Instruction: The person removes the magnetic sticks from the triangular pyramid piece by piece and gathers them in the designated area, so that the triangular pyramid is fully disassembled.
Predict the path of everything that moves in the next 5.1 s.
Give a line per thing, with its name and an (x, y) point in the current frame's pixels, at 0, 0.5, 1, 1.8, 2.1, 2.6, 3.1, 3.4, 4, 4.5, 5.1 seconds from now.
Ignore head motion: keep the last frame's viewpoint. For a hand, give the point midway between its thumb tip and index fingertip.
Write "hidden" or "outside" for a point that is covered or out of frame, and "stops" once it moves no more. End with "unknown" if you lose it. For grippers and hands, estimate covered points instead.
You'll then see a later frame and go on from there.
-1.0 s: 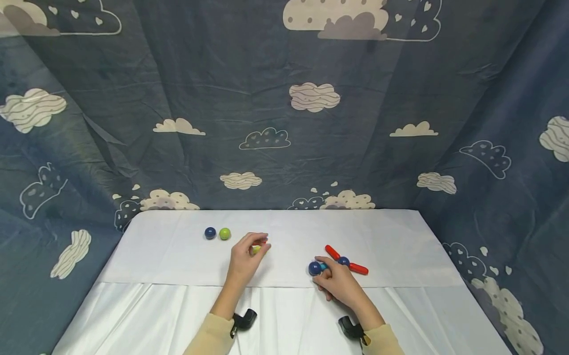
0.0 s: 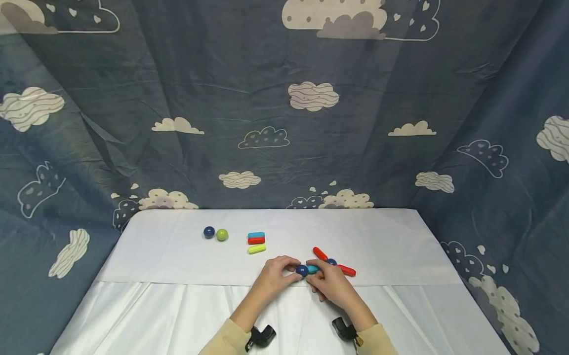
dark blue magnetic ball: (302, 270) (303, 274) (303, 276) (203, 224) (186, 231) (193, 231) stops
dark blue magnetic ball: (332, 263) (330, 261) (332, 262) (332, 261) (332, 261) (332, 261) (332, 261) (329, 261) (317, 259) (310, 264) (312, 267)
red magnetic stick: (320, 253) (318, 254) (320, 254) (319, 253) (319, 254) (319, 253) (319, 253) (315, 255) (303, 263) (297, 269) (301, 276)
red magnetic stick: (347, 270) (347, 268) (350, 270) (349, 270) (349, 270) (350, 270) (349, 269) (343, 263) (326, 252) (316, 253) (313, 253)
light blue magnetic stick: (314, 269) (316, 269) (317, 270) (316, 270) (316, 270) (316, 270) (316, 270) (317, 270) (316, 273) (313, 278) (318, 285)
left hand: (310, 268) (312, 271) (311, 272) (214, 223) (196, 229) (201, 229) (191, 226) (191, 221) (290, 254) (301, 270) (306, 277)

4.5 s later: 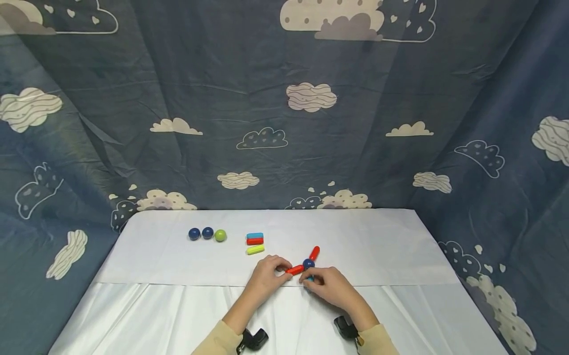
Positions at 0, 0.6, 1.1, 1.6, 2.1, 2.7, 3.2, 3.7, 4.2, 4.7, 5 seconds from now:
dark blue magnetic ball: (309, 264) (310, 267) (309, 269) (309, 273) (309, 273) (310, 272) (310, 272) (311, 271) (310, 271) (304, 277) (300, 279)
red magnetic stick: (295, 269) (300, 276) (295, 271) (294, 275) (295, 275) (287, 268) (260, 257) (257, 253) stops
red magnetic stick: (315, 253) (312, 254) (309, 256) (310, 258) (310, 259) (312, 258) (313, 258) (313, 259) (312, 258) (298, 263) (288, 269)
light blue magnetic stick: (311, 278) (316, 285) (316, 288) (315, 293) (316, 293) (315, 292) (314, 292) (315, 291) (314, 291) (316, 292) (315, 280)
left hand: (300, 270) (305, 277) (300, 268) (300, 272) (300, 272) (291, 266) (264, 254) (260, 252) (259, 250) (283, 258) (293, 264)
right hand: (310, 278) (318, 265) (315, 268) (314, 272) (315, 271) (316, 270) (316, 270) (316, 270) (315, 269) (311, 271) (309, 275)

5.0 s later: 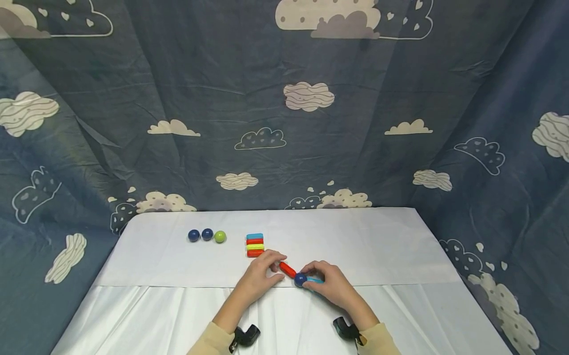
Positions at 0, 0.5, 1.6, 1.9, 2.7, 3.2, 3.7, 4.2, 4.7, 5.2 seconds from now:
dark blue magnetic ball: (300, 279) (303, 279) (306, 271) (306, 270) (306, 270) (306, 270) (307, 266) (297, 268) (291, 273) (287, 269)
red magnetic stick: (288, 269) (287, 274) (289, 272) (280, 268) (256, 260) stops
light blue magnetic stick: (315, 280) (315, 280) (318, 275) (318, 275) (318, 276) (318, 275) (319, 274) (313, 273) (308, 276) (304, 269)
left hand: (293, 265) (293, 270) (294, 270) (283, 267) (261, 259) (260, 253) (274, 257) (293, 265) (300, 272) (297, 268)
right hand: (309, 276) (307, 276) (313, 270) (313, 270) (314, 269) (314, 269) (313, 264) (308, 266) (304, 274) (306, 268)

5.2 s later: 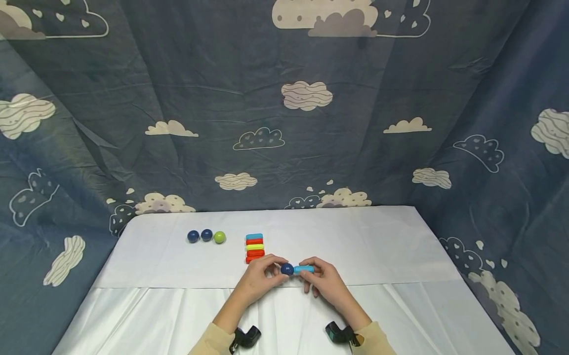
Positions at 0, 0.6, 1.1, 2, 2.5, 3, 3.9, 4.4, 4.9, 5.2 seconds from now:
dark blue magnetic ball: (287, 269) (285, 266) (284, 267) (254, 241) (215, 240) (205, 241) stops
light blue magnetic stick: (304, 269) (302, 266) (311, 260) (309, 260) (309, 261) (309, 261) (308, 262) (308, 262) (307, 262) (305, 265)
left hand: (297, 268) (295, 265) (294, 266) (263, 241) (225, 239) (213, 241) (213, 244) (206, 238) (253, 242) (286, 259)
right hand: (306, 268) (311, 264) (318, 259) (318, 259) (318, 260) (318, 260) (317, 260) (317, 261) (317, 261) (314, 263)

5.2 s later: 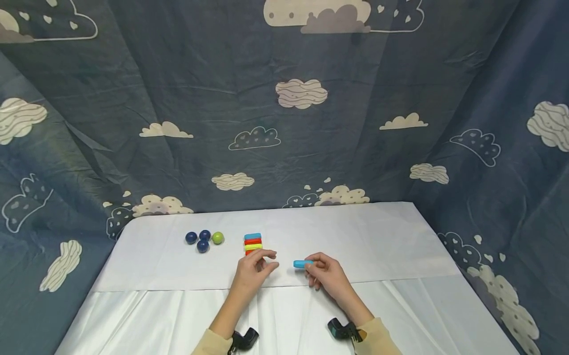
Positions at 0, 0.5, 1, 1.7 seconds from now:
light blue magnetic stick: (303, 264) (295, 268) (289, 269) hidden
left hand: (285, 258) (297, 268) (290, 268) unknown
right hand: (312, 262) (304, 266) (300, 269) unknown

